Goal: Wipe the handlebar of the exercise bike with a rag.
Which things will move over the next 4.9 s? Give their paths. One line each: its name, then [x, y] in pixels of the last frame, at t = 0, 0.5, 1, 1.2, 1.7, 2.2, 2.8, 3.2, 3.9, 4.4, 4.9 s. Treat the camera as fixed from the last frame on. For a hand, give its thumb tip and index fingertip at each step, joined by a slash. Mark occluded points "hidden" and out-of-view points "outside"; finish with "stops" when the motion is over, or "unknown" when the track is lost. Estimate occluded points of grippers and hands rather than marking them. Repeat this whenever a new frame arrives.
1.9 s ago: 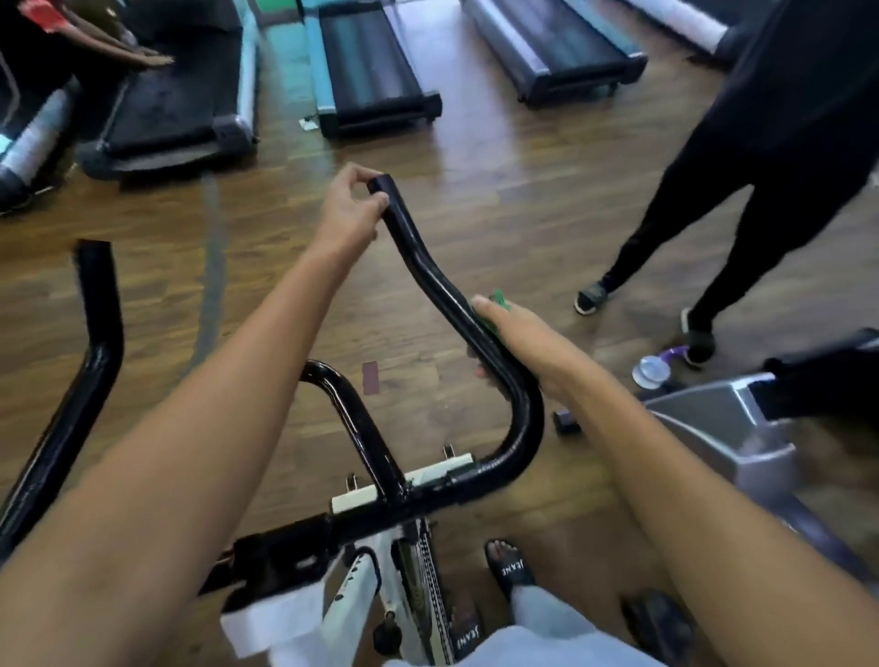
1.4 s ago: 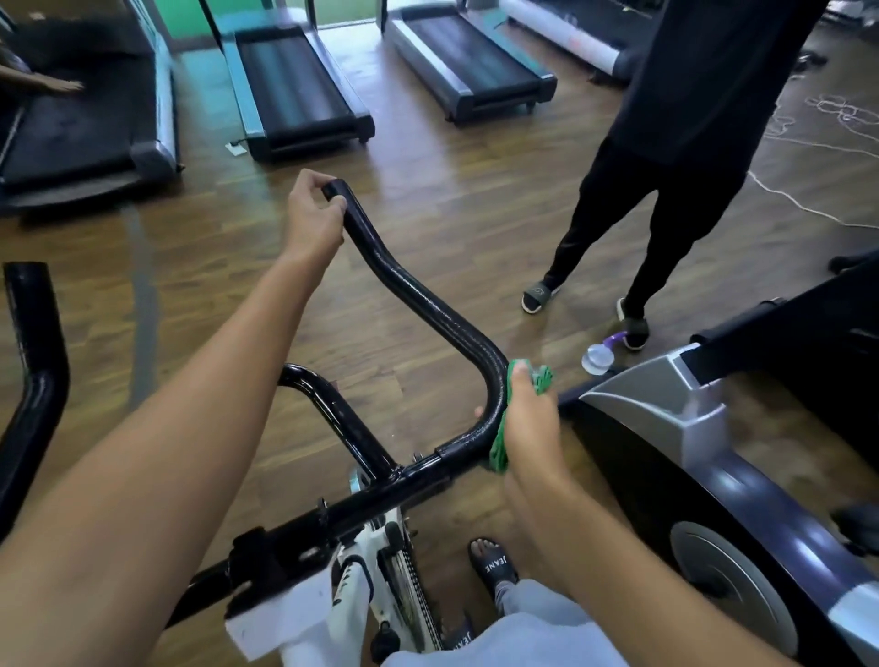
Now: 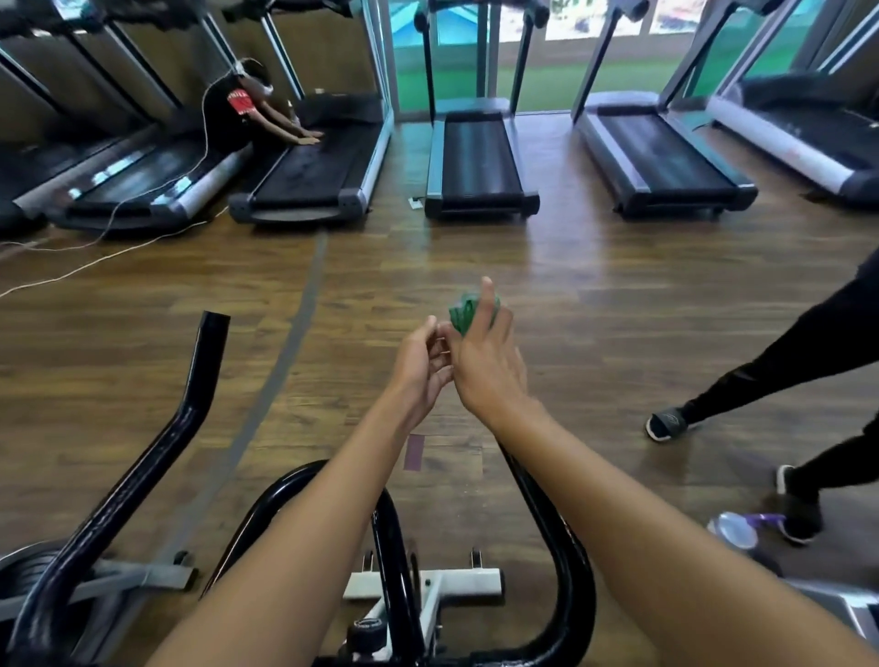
green checked rag: [467, 314] [500, 416] [562, 515] [569, 543] [558, 567] outside [517, 537] [485, 400] [458, 364] [467, 398] [476, 432]
left hand: [435, 323]/[460, 331] [478, 316]/[484, 324] [476, 309]/[481, 320] [477, 309]/[482, 319] [479, 314]/[482, 318] [477, 312]/[481, 322] [474, 318]/[476, 322] [450, 322]/[498, 352] [458, 303]/[469, 326] [444, 288]/[474, 310] [476, 398]/[496, 432]
right hand: [445, 324]/[489, 276] [489, 435]/[526, 394] [541, 524]/[603, 497] [542, 552]/[607, 524] [526, 584]/[585, 526] outside/[451, 610] [486, 540]/[493, 493] [468, 364]/[453, 363] [467, 309]/[455, 310] [467, 307]/[457, 291] [471, 305]/[460, 291]

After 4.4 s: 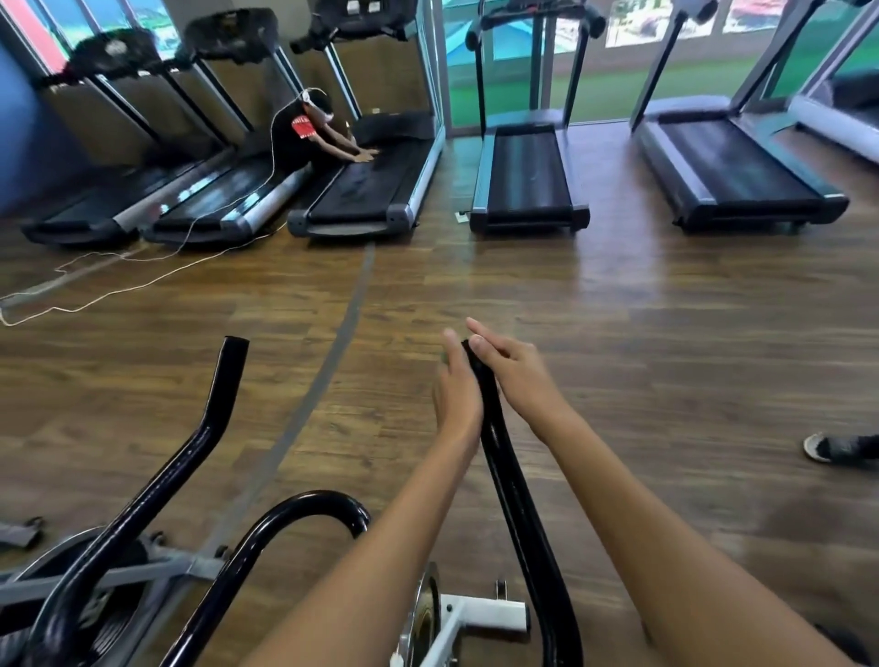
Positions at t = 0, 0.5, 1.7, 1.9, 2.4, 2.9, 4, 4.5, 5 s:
green checked rag: [468, 436] [476, 472] outside outside [390, 565] [378, 609] [348, 526] [172, 629] [197, 597]
left hand: [444, 325]/[483, 344] [474, 439]/[502, 472] outside outside [359, 487]/[415, 509] [288, 491]/[300, 485] [131, 528]/[141, 515] [113, 533]/[115, 528] [111, 534]/[117, 524]
right hand: [472, 342]/[465, 323] [475, 340]/[468, 324] [476, 343]/[461, 342] [478, 357]/[484, 332] [393, 493]/[366, 472] [363, 545]/[363, 535] [319, 535]/[367, 483] outside/[168, 611] [158, 635]/[186, 573]

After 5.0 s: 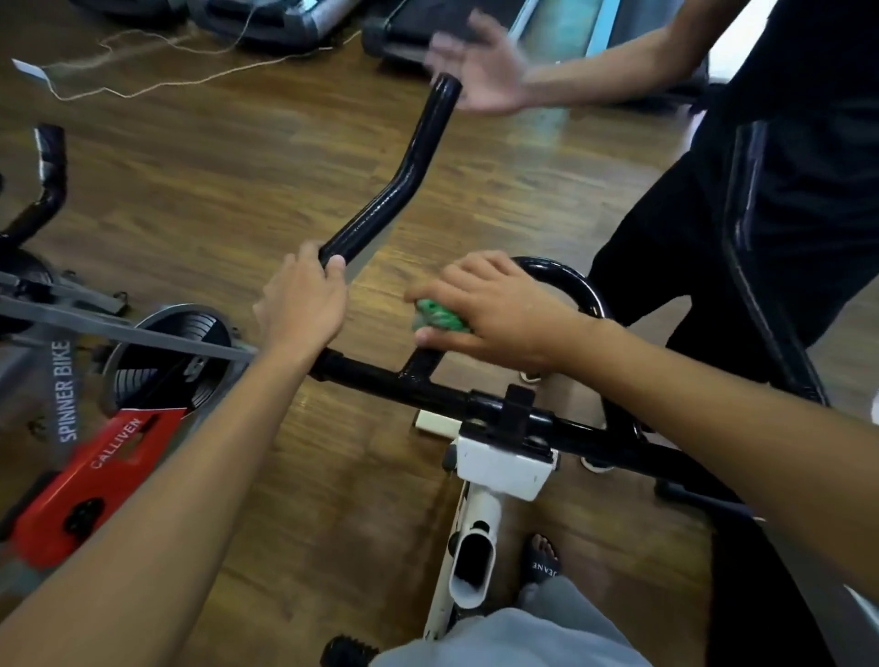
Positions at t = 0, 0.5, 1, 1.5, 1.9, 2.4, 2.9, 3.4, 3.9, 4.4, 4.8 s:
green checked rag: [438, 315] [423, 328] [587, 278] [639, 337] [620, 376] [588, 331] [462, 343] [528, 292] [636, 314] [582, 450] [598, 446]
right hand: [420, 330]/[413, 299] [392, 336]/[397, 308] [566, 277]/[595, 280] [615, 314]/[618, 342] [609, 295]/[584, 343] [590, 248]/[559, 315] [400, 354]/[440, 372] [474, 261]/[503, 299] [615, 323]/[611, 332] [583, 477]/[570, 398] [606, 472]/[585, 405]

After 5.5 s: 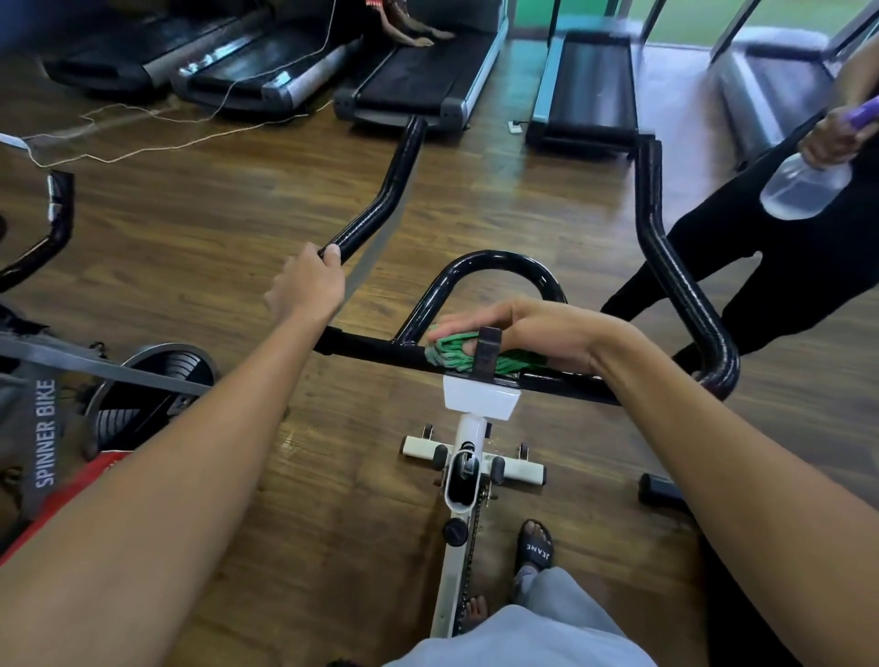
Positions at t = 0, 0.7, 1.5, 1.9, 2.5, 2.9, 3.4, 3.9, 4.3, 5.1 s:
green checked rag: [471, 355] [554, 326] [549, 409] [546, 412] [542, 414] [542, 409] [570, 416] [560, 441] [572, 388] [432, 362]
left hand: [326, 243]/[318, 258] [330, 247]/[318, 260] [519, 311]/[529, 334] [523, 312]/[531, 337] [527, 306]/[528, 333] [524, 308]/[522, 336] [524, 309]/[524, 337] [530, 311]/[532, 340] [546, 290]/[545, 292] [430, 384]/[449, 325]
right hand: [476, 356]/[434, 345] [560, 306]/[544, 270] [642, 352]/[542, 351] [592, 352]/[535, 351] [562, 364]/[524, 366] [555, 361]/[523, 362] [591, 362]/[566, 357] [544, 410]/[523, 413] [566, 354]/[536, 346] [437, 233]/[447, 249]

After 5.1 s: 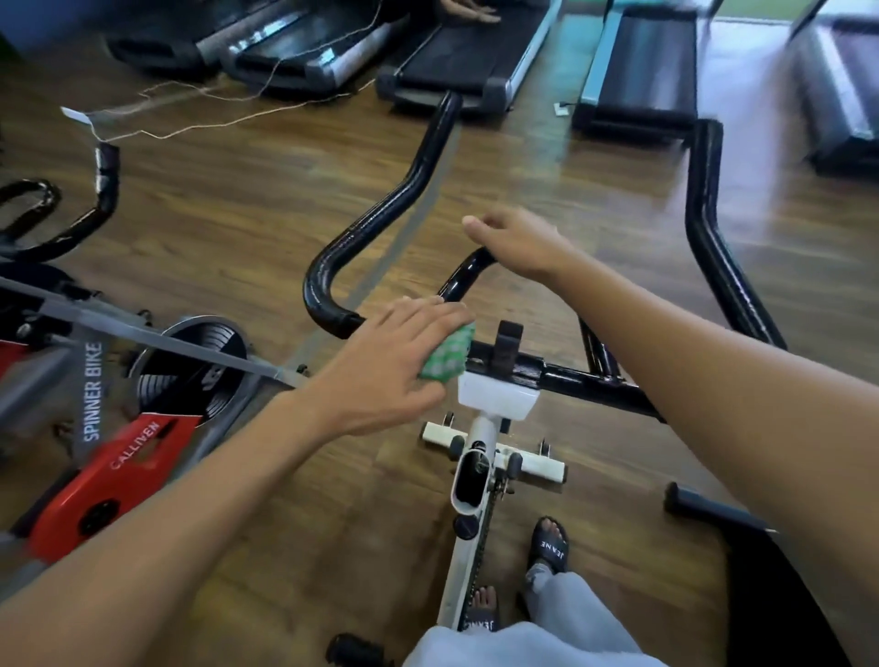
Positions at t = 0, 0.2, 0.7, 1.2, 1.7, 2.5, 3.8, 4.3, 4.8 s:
green checked rag: [448, 353] [435, 358] [410, 330] [317, 330] [380, 180] [369, 204] outside [815, 9] outside
left hand: [444, 376]/[468, 316] [442, 379]/[448, 318] [420, 350]/[423, 291] [307, 276]/[324, 308] [403, 157]/[391, 213] [402, 206]/[354, 214] outside [823, 22]/[799, 10] outside
right hand: [463, 217]/[473, 235] [451, 236]/[464, 258] [454, 243]/[471, 262] [456, 239]/[474, 266] [447, 239]/[471, 266] [452, 236]/[483, 259] outside outside/[862, 39] outside

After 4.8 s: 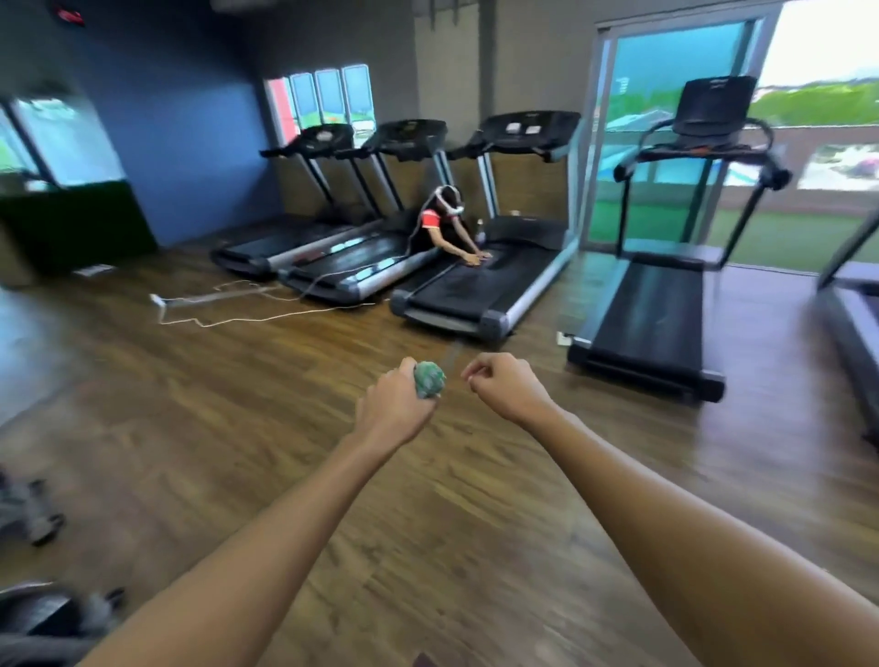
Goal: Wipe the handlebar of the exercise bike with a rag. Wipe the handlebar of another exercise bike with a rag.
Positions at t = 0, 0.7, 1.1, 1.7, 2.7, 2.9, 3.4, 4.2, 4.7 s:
green checked rag: [429, 378] [249, 397] [5, 484] outside outside outside outside outside outside
left hand: [436, 393]/[418, 379] [243, 361]/[249, 376] outside outside outside outside outside outside outside
right hand: [476, 383]/[460, 388] [260, 377]/[254, 372] [10, 473]/outside outside outside outside outside outside outside

